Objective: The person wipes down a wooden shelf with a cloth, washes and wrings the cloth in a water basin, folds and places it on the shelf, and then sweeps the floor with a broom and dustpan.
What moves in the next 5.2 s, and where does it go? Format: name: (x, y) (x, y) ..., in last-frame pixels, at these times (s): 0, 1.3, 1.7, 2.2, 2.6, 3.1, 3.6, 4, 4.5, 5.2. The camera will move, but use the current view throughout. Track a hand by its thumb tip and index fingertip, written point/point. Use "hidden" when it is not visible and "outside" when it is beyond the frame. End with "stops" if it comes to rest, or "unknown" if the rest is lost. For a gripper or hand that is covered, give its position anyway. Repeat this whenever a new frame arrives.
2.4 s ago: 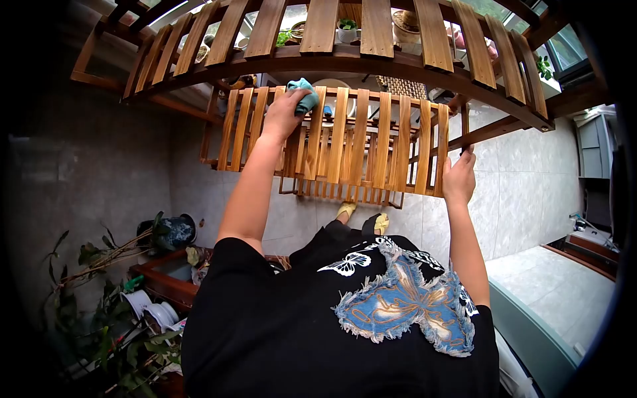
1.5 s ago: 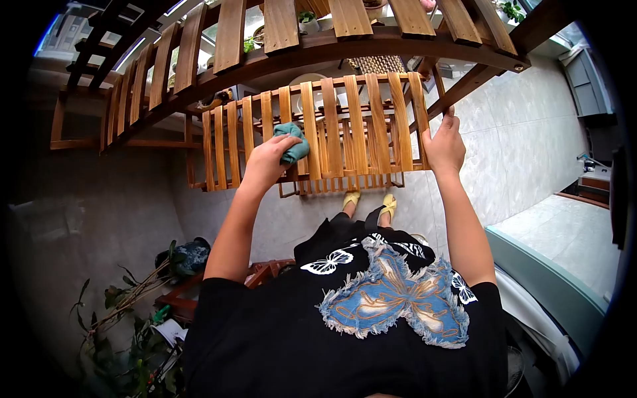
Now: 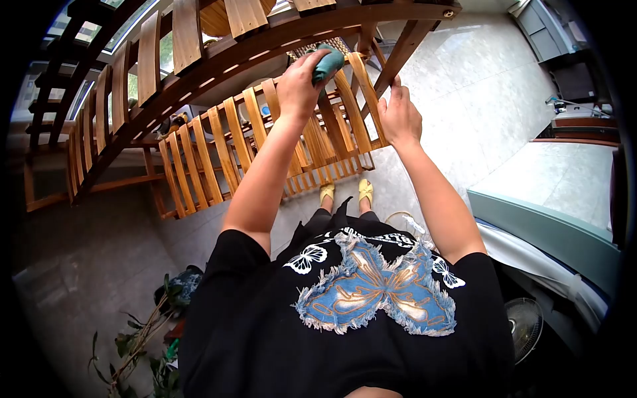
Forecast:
teal cleaning cloth: (327, 63) (366, 130) (255, 180) (175, 223) (182, 206) (150, 159) (168, 156) (179, 223) (183, 141) (200, 121)
left hand: (334, 69)/(328, 53) (369, 150)/(377, 145) (264, 195)/(267, 185) (173, 221)/(163, 218) (192, 205)/(180, 200) (159, 163)/(150, 149) (176, 167)/(173, 150) (182, 225)/(180, 206) (186, 159)/(188, 135) (199, 138)/(204, 118)
right hand: (385, 100)/(396, 74) (391, 92)/(392, 74) (395, 95)/(393, 75) (400, 98)/(398, 72) (398, 101)/(401, 72) stops

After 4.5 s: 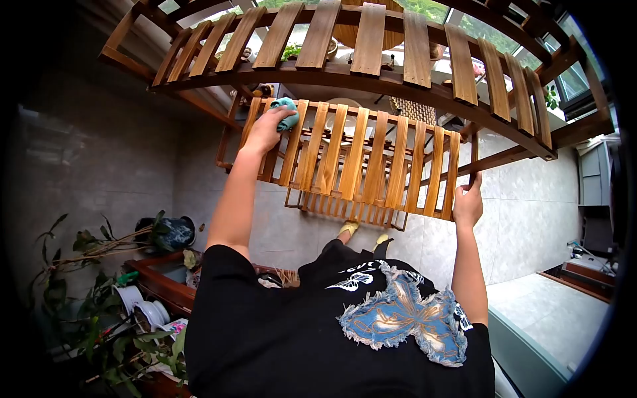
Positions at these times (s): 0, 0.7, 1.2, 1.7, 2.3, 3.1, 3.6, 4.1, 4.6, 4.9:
teal cleaning cloth: (286, 113) (311, 108) (307, 119) (318, 174) (345, 141) (366, 150) (392, 116) (382, 200) (401, 128) (397, 213)
left hand: (277, 130)/(293, 112) (300, 121)/(316, 108) (306, 115)/(323, 102) (308, 182)/(327, 172) (335, 162)/(352, 152) (357, 174)/(375, 164) (386, 126)/(402, 118) (369, 210)/(385, 199) (398, 154)/(410, 144) (384, 219)/(403, 207)

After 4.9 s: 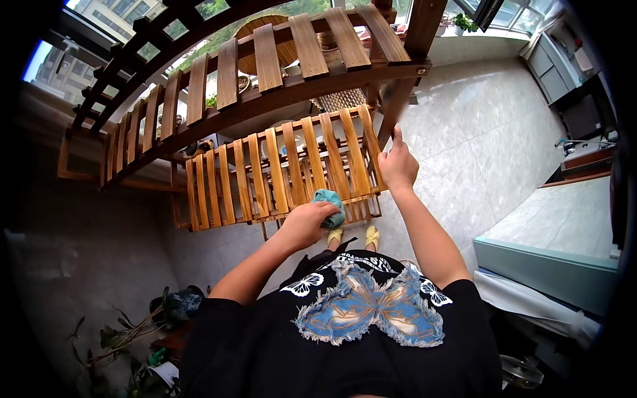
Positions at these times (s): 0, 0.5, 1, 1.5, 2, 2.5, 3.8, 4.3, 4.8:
teal cleaning cloth: (329, 208) (328, 120) (349, 212) (328, 197) (340, 197) (339, 202) (513, 239) (542, 186) (552, 161)
left hand: (320, 218)/(333, 200) (331, 141)/(342, 125) (346, 209)/(350, 191) (298, 190)/(319, 183) (289, 220)/(306, 204) (301, 213)/(307, 206) (528, 228)/(520, 222) (550, 157)/(545, 159) (539, 108)/(536, 109)
right hand: (386, 153)/(397, 126) (385, 153)/(397, 128) (387, 148)/(396, 125) (341, 223)/(334, 185) (310, 229)/(302, 196) (340, 198)/(326, 192) (527, 254)/(519, 238) (556, 196)/(548, 180) (562, 166)/(555, 154)

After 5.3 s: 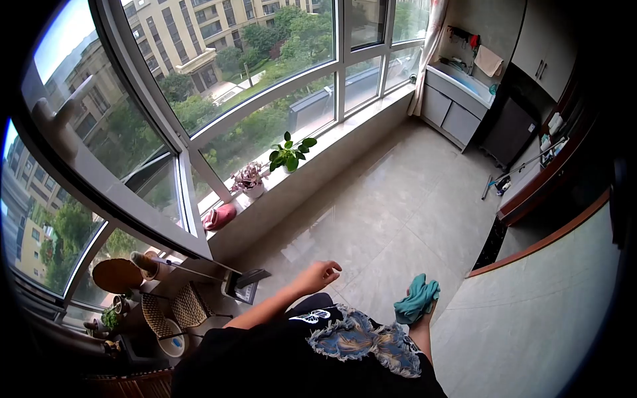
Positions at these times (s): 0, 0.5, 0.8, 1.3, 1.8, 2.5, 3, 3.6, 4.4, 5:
teal cleaning cloth: (417, 300) (450, 222) (472, 214) (482, 148) (492, 118) (482, 92) (467, 70) (464, 79) (466, 80) (465, 88)
left hand: (337, 276)/(339, 270) (367, 171)/(365, 169) (405, 146)/(404, 144) (427, 125)/(425, 125) (439, 94)/(438, 94) (458, 82)/(457, 83) (450, 67)/(450, 68) (458, 82)/(458, 83) (456, 79)/(454, 79) (459, 93)/(460, 90)
right hand: (438, 291)/(423, 281) (463, 215)/(453, 213) (483, 216)/(477, 215) (489, 139)/(484, 137) (500, 117)/(493, 114) (490, 85)/(484, 84) (483, 91)/(482, 95) (466, 84)/(465, 86) (474, 91)/(473, 93) (465, 94)/(469, 98)

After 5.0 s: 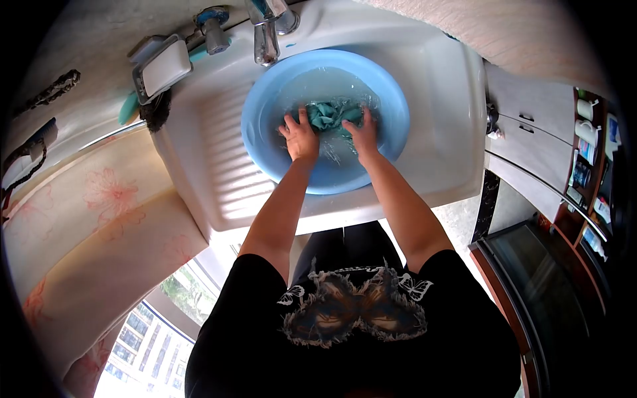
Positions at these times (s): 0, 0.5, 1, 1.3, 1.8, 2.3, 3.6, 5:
teal cleaning cloth: (332, 116) (353, 120) (310, 113) (332, 111) (352, 122) (321, 122) (353, 153) (327, 133)
left hand: (319, 137)/(311, 109) (373, 137)/(362, 128) (332, 148)/(325, 117) (325, 124)/(327, 100) (370, 137)/(354, 123) (332, 148)/(332, 119) (327, 170)/(318, 164) (314, 141)/(310, 113)
right hand: (344, 122)/(361, 104) (358, 96)/(339, 102) (351, 131)/(352, 107) (361, 106)/(351, 105) (348, 100)/(336, 107) (358, 137)/(355, 110) (367, 129)/(369, 112) (361, 147)/(368, 116)

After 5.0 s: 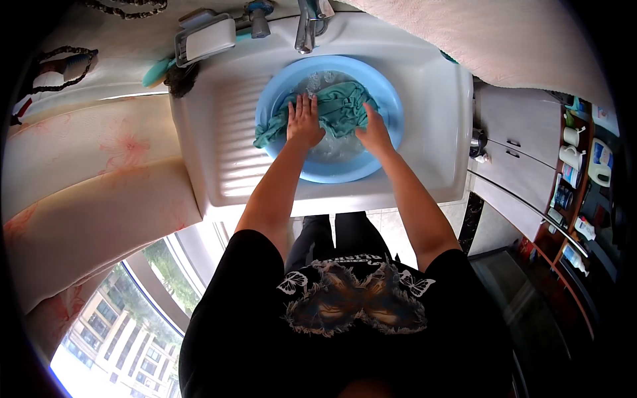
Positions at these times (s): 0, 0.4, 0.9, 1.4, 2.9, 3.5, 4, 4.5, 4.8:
teal cleaning cloth: (330, 109) (330, 125) (352, 123) (332, 118) (336, 122) (309, 111) (339, 124) stops
left hand: (316, 120)/(316, 95) (309, 126)/(310, 121) (376, 154)/(371, 133) (296, 118)/(290, 120) (311, 117)/(303, 95) (339, 129)/(345, 125) (328, 142)/(327, 127) (327, 147)/(331, 117) (333, 135)/(346, 112)
right hand: (357, 130)/(366, 104) (357, 120)/(373, 111) (359, 100)/(345, 108) (362, 107)/(364, 104) (355, 113)/(363, 110) (359, 96)/(332, 111) (355, 101)/(340, 104) (354, 96)/(345, 101) (350, 102)/(343, 103)

